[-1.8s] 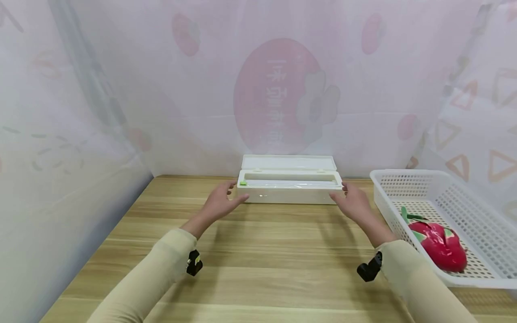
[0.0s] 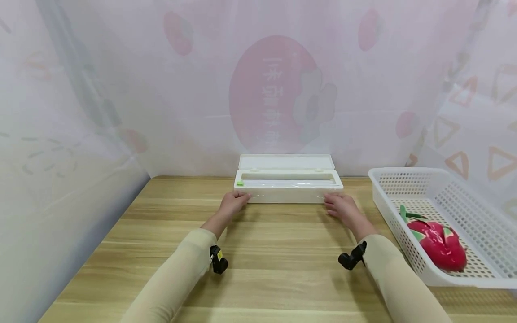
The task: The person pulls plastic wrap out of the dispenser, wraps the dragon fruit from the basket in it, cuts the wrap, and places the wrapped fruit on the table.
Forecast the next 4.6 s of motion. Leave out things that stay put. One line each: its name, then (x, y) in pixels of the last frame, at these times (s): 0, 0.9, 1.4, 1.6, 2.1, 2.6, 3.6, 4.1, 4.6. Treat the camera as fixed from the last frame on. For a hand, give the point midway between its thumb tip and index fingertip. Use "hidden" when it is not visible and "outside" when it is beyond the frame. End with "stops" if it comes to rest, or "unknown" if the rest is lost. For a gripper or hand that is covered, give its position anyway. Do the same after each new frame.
left hand: (243, 195) (245, 194) (245, 194) (244, 193) (240, 193) (240, 190) (240, 183) stops
right hand: (319, 194) (315, 192) (316, 193) (318, 193) (318, 191) (319, 190) (322, 185) (325, 185) (327, 186)

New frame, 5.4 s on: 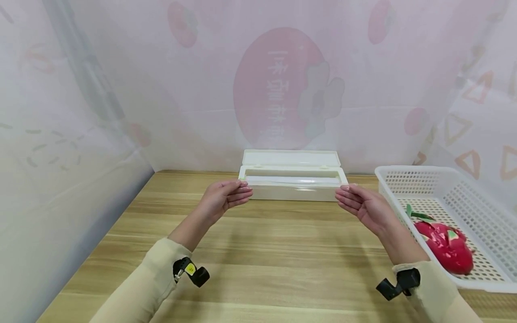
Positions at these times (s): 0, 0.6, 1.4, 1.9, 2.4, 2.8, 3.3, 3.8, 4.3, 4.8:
clear plastic wrap sheet: (292, 184) (293, 185) (294, 188) (296, 189) (296, 190) (297, 192) (296, 197) (296, 203) (296, 212) (295, 219)
left hand: (238, 183) (235, 186) (233, 191) (231, 194) (228, 197) (226, 200) (225, 209) (226, 217) (227, 233) (229, 243)
right hand: (338, 186) (344, 189) (352, 193) (357, 195) (363, 198) (366, 200) (363, 205) (359, 219) (359, 234) (352, 248)

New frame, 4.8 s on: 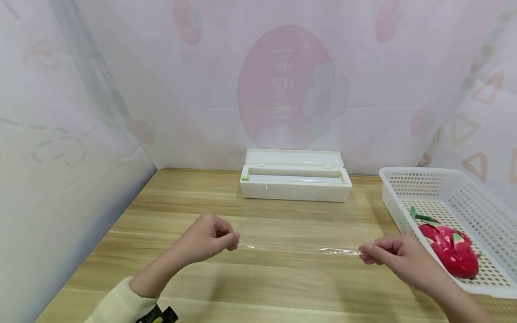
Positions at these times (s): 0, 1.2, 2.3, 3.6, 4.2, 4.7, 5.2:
clear plastic wrap sheet: (297, 219) (296, 228) (296, 232) stops
left hand: (231, 242) (233, 261) (235, 257) (243, 251) unknown
right hand: (354, 249) (342, 269) (340, 266) (334, 263) unknown

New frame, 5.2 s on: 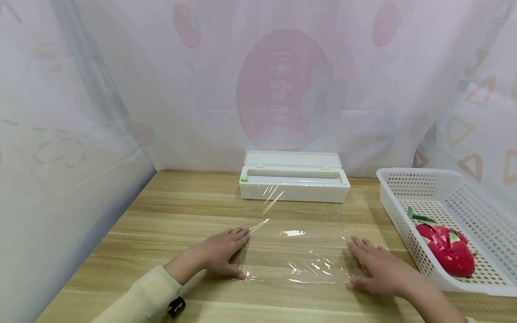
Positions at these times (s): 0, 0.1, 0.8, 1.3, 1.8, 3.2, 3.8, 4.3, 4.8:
right hand: (339, 259) (341, 256) (372, 222) (415, 208) (426, 223) (428, 230) unknown

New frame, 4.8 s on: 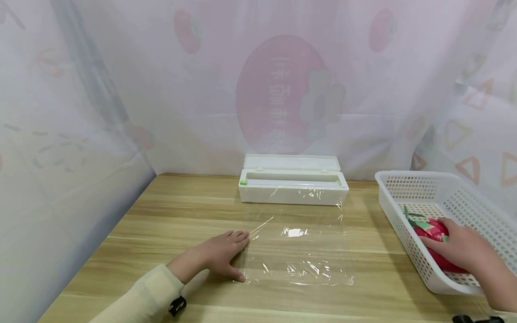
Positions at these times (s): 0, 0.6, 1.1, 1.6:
red and green dragon fruit: (443, 243) (438, 226) (444, 205) (439, 195)
right hand: (423, 229) (418, 220) (426, 208) (419, 197)

